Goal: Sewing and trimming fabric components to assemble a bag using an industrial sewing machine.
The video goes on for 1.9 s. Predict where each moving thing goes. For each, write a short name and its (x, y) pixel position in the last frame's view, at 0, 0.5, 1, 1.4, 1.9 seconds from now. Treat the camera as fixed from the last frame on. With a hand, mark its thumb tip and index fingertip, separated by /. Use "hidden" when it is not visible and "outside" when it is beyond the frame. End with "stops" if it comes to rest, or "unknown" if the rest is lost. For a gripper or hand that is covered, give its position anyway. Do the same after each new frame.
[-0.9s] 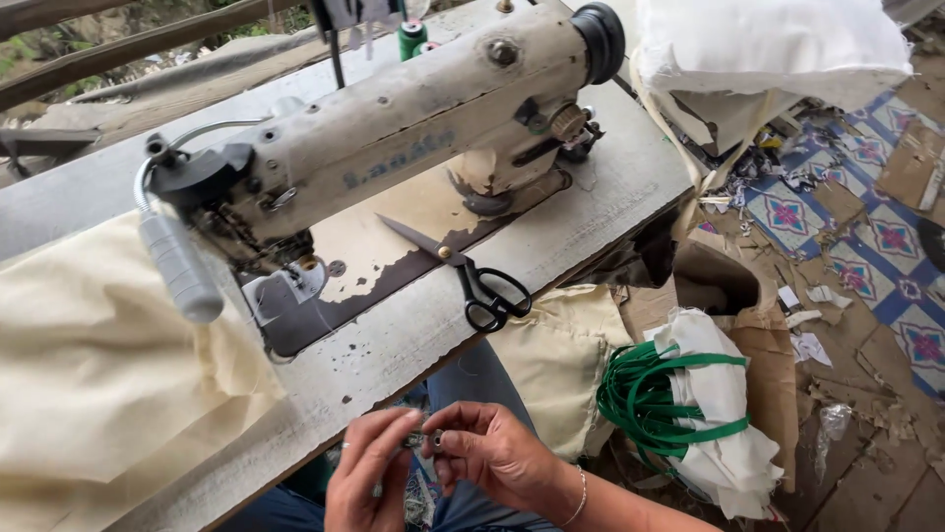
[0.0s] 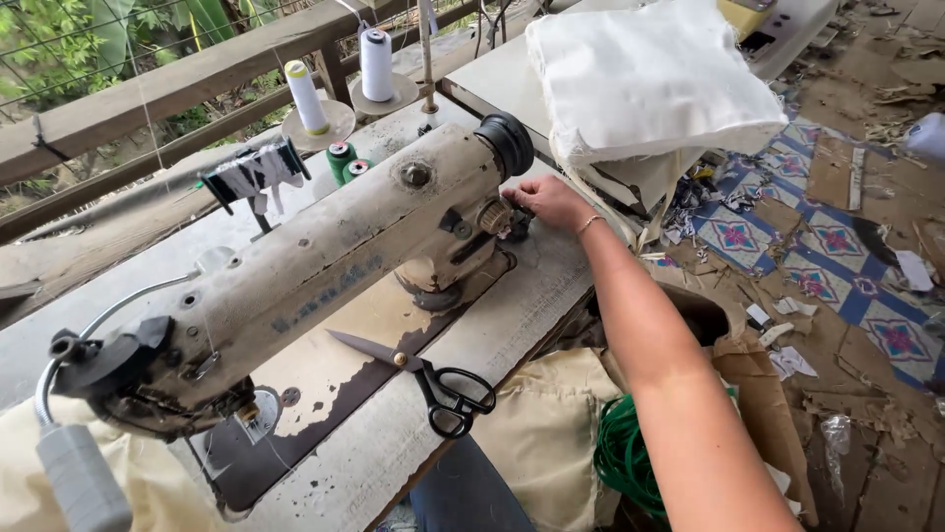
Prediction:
bobbin wound with white thread: hidden hidden hidden (545, 217) (477, 270)
right hand: (504, 193)/(519, 209) (497, 187)/(502, 199) (547, 212)/(551, 220) (544, 220)/(552, 232) (468, 280)/(475, 281)

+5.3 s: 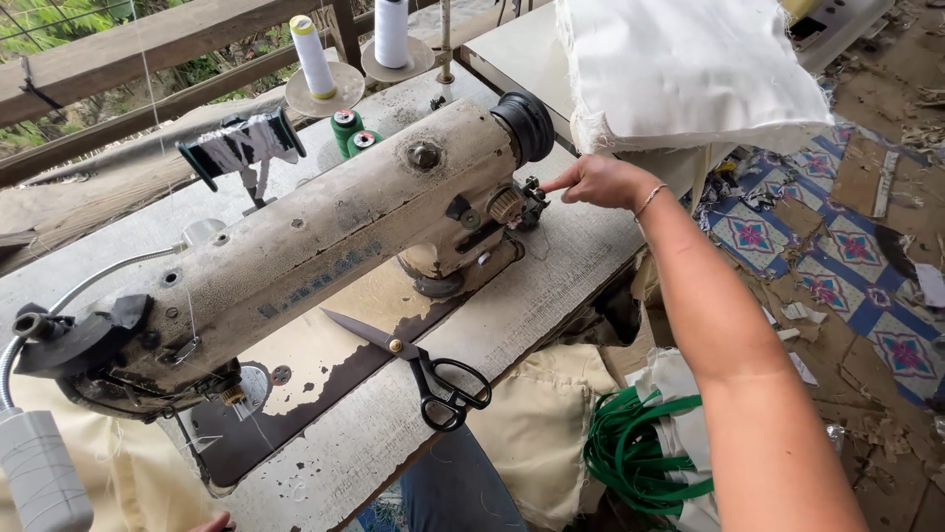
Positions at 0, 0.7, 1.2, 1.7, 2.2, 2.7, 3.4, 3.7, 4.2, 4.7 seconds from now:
small metal bobbin case: hidden hidden outside outside outside outside (248, 531) stops
right hand: (569, 200)/(546, 193) (554, 148)/(548, 158) (559, 190)/(555, 192) (555, 188)/(562, 200) (560, 195)/(562, 199) (556, 189)/(558, 194) (523, 171)/(515, 148) (549, 176)/(551, 171) (551, 176)/(556, 176) (561, 211)/(542, 190)

